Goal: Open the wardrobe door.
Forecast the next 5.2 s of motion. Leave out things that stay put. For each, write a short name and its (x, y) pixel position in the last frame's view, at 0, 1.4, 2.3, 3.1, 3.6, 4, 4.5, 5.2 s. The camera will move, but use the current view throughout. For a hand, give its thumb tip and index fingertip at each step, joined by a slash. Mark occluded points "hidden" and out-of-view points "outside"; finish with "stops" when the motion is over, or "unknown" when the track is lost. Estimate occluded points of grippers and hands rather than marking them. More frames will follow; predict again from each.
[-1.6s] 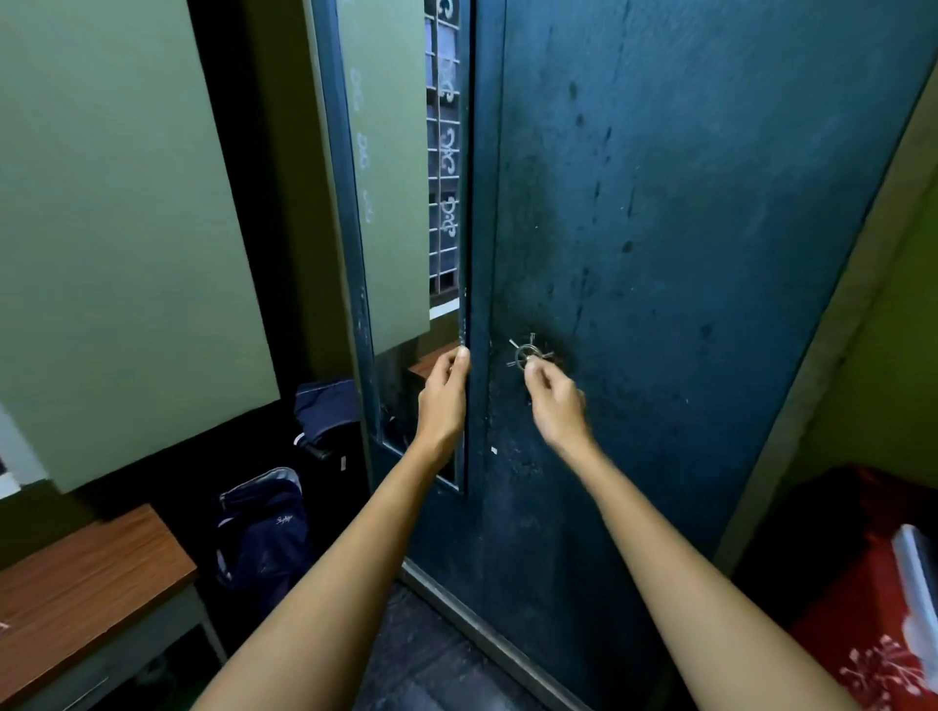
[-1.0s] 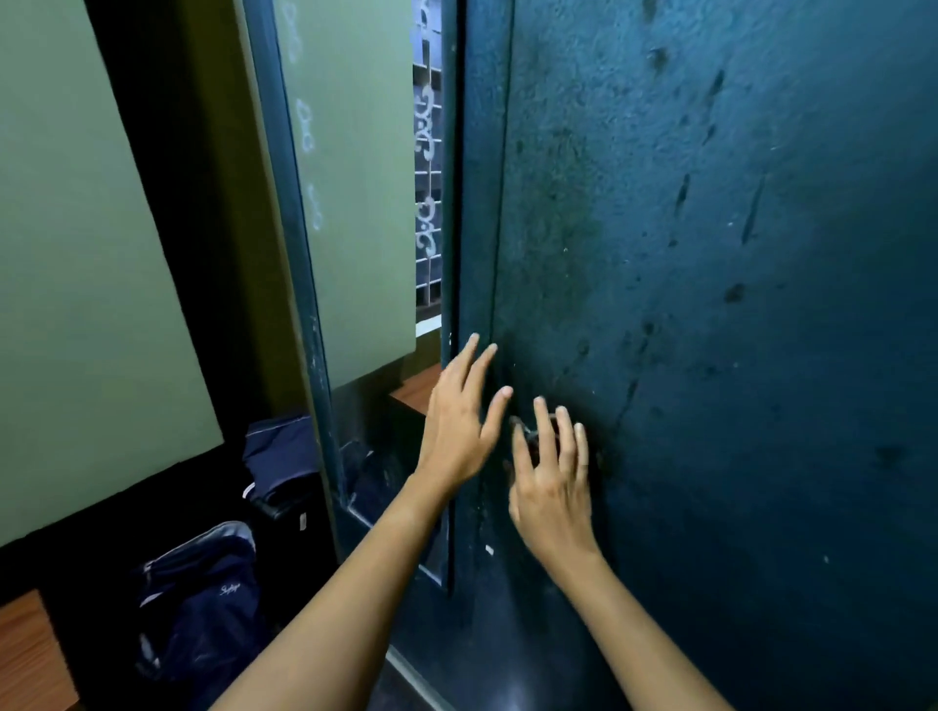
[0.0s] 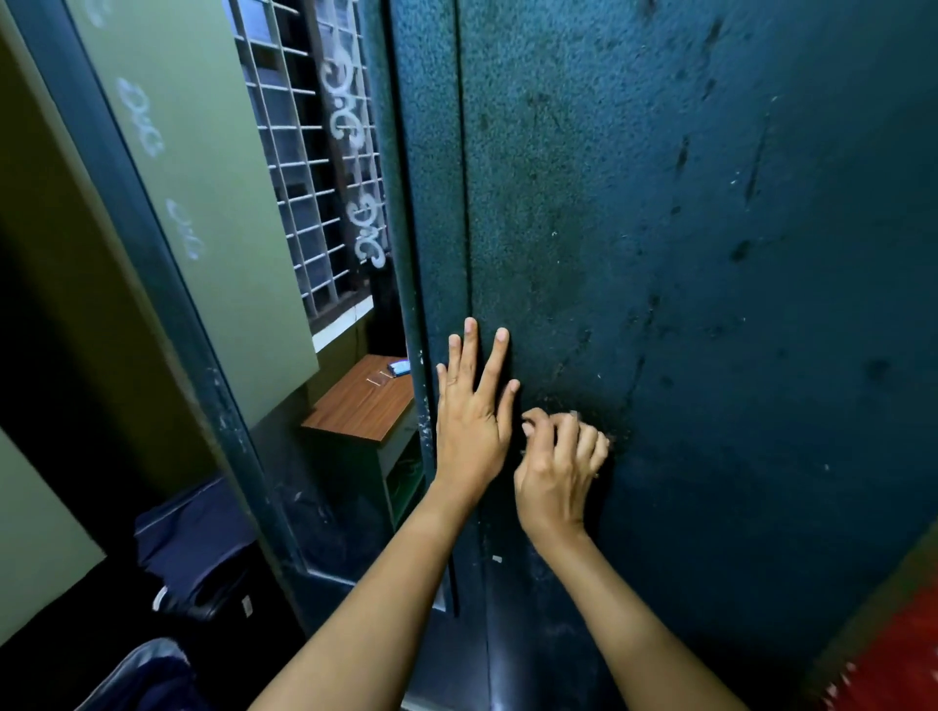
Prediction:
plain blue metal wardrobe door: (682, 352) (863, 500) outside (936, 646) (936, 646) (936, 646) hidden hidden
mirrored blue wardrobe door: (300, 315) (300, 315) (300, 315) (300, 315) (308, 295) (289, 351) (72, 411) outside
right hand: (541, 421)/(536, 416) outside unknown

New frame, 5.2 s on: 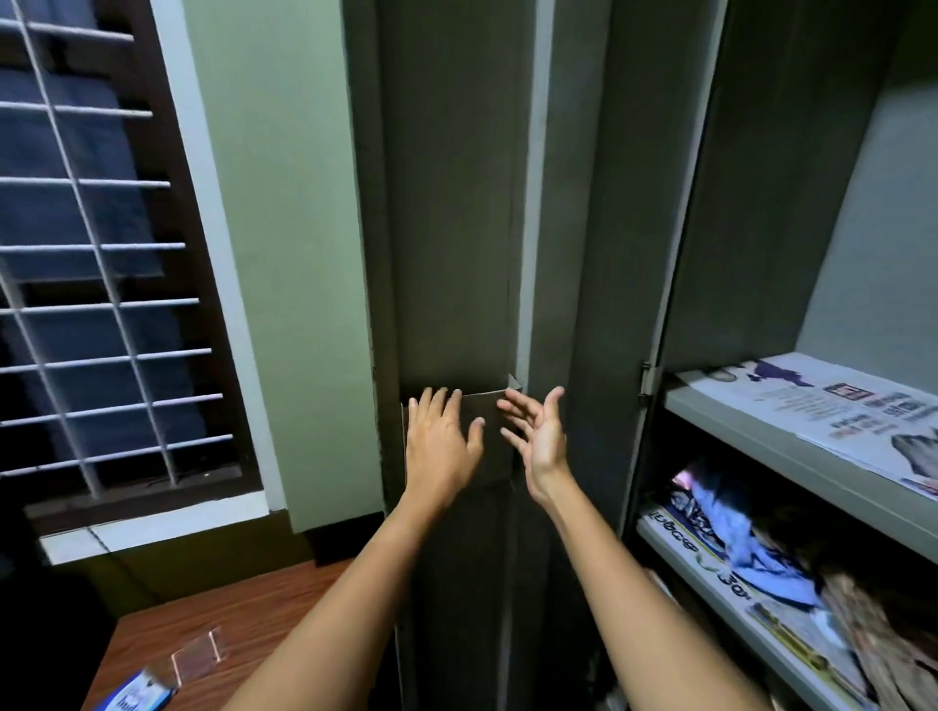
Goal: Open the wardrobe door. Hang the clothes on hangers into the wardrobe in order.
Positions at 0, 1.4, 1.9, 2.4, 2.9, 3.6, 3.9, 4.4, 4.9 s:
mirrored blue wardrobe door: (520, 344) (548, 345) stops
left hand: (476, 408)/(451, 376) (446, 396)/(433, 392) (424, 414)/(410, 408) outside unknown
right hand: (557, 389)/(504, 391) (508, 399)/(470, 396) (490, 403)/(447, 406) (163, 631)/(61, 702) unknown

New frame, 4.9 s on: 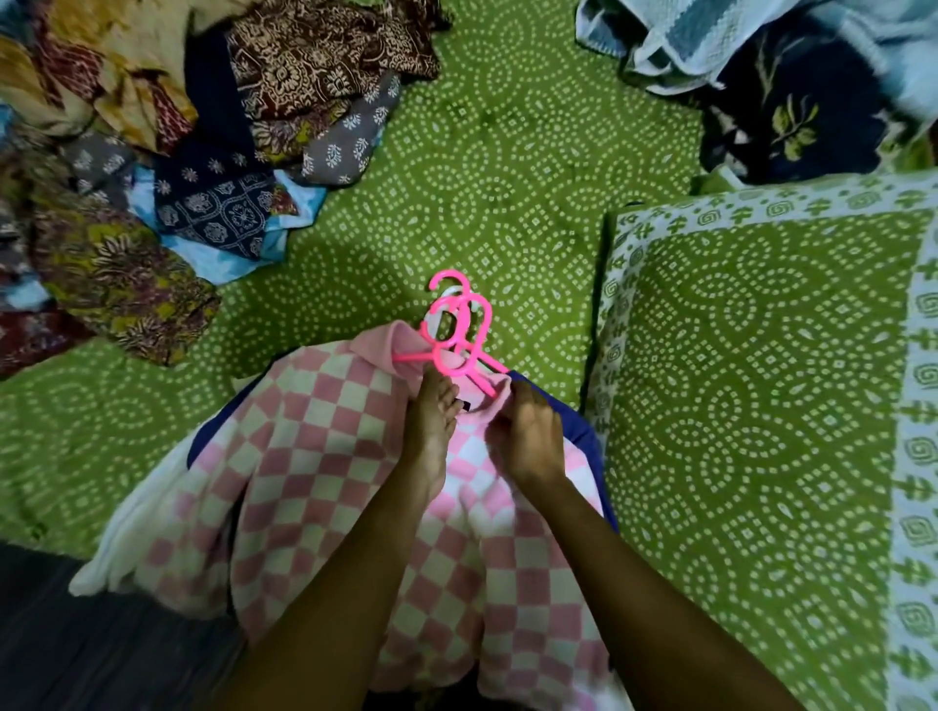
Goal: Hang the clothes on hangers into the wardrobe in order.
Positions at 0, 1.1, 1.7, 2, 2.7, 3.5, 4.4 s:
pink checkered sweater on hanger: (440, 528) outside outside hidden hidden hidden hidden
right hand: (507, 428)/(510, 409) outside unknown

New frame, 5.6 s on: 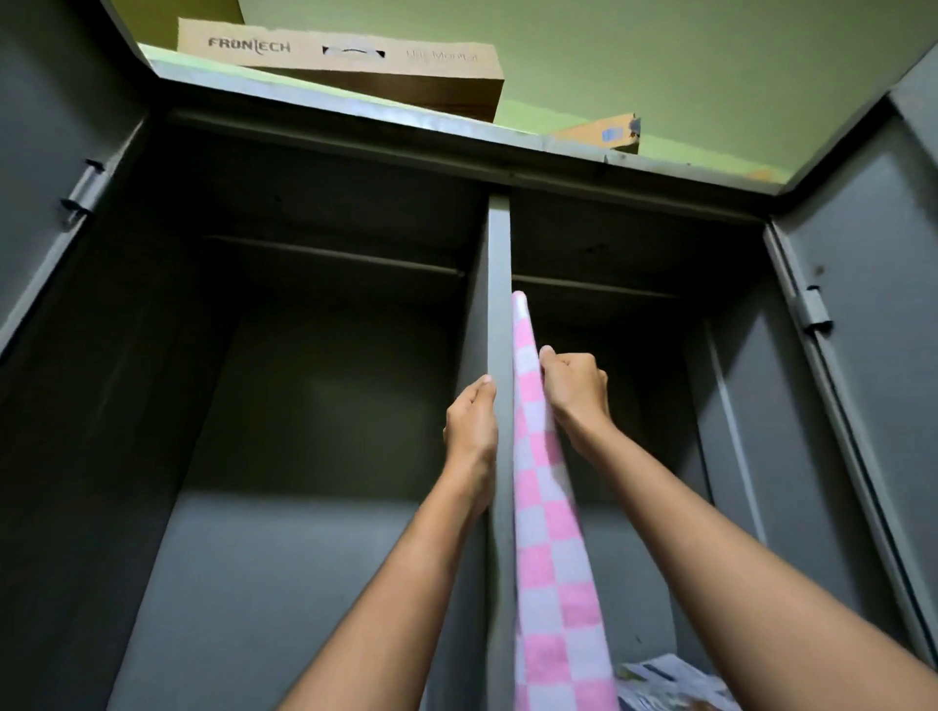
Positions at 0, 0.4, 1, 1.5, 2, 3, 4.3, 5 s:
left hand: (494, 378)/(508, 391) (578, 438)/(578, 434) unknown
right hand: (550, 345)/(548, 390) (638, 420)/(611, 467) unknown

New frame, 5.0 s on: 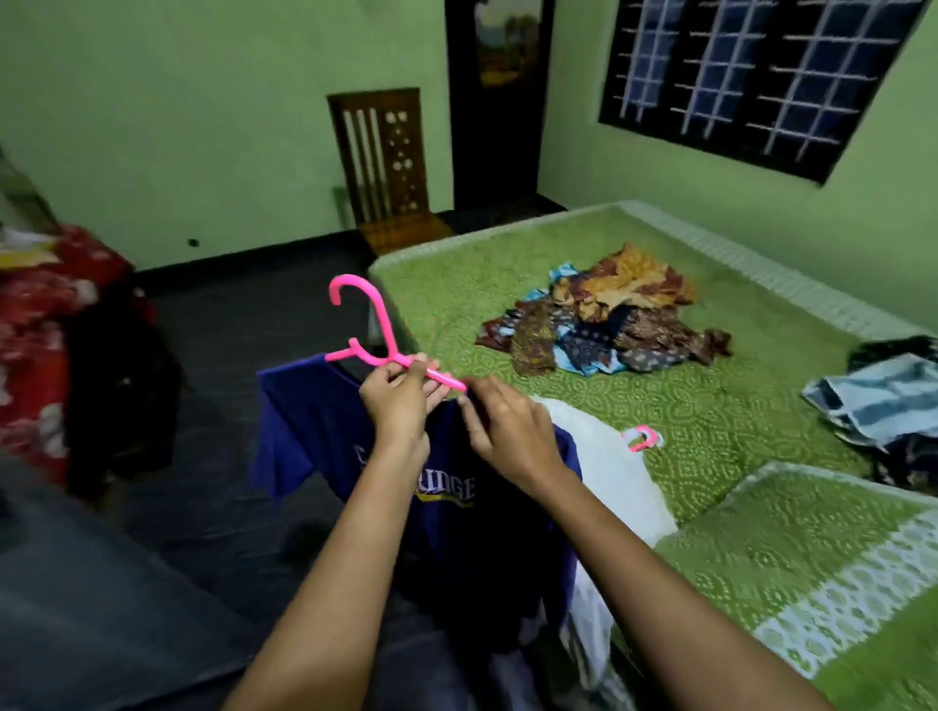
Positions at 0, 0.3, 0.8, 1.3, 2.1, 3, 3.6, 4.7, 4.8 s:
blue Cambridge T-shirt on hanger: (440, 506) (330, 527) (109, 660) hidden hidden hidden hidden hidden hidden
left hand: (422, 360)/(426, 359) (280, 319)/(277, 314) outside unknown
right hand: (461, 393)/(461, 383) (347, 357)/(347, 340) outside unknown

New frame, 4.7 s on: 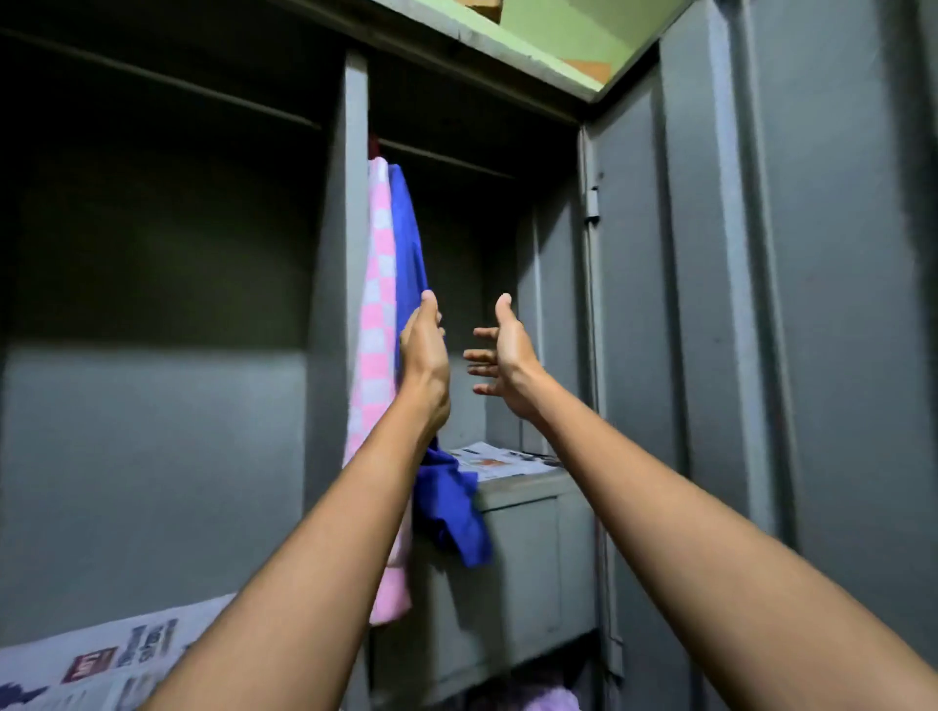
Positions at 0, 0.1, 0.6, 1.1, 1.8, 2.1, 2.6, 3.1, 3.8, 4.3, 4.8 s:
left hand: (432, 296)/(452, 301) (479, 310)/(498, 313) outside unknown
right hand: (502, 295)/(467, 334) (555, 310)/(514, 349) outside unknown

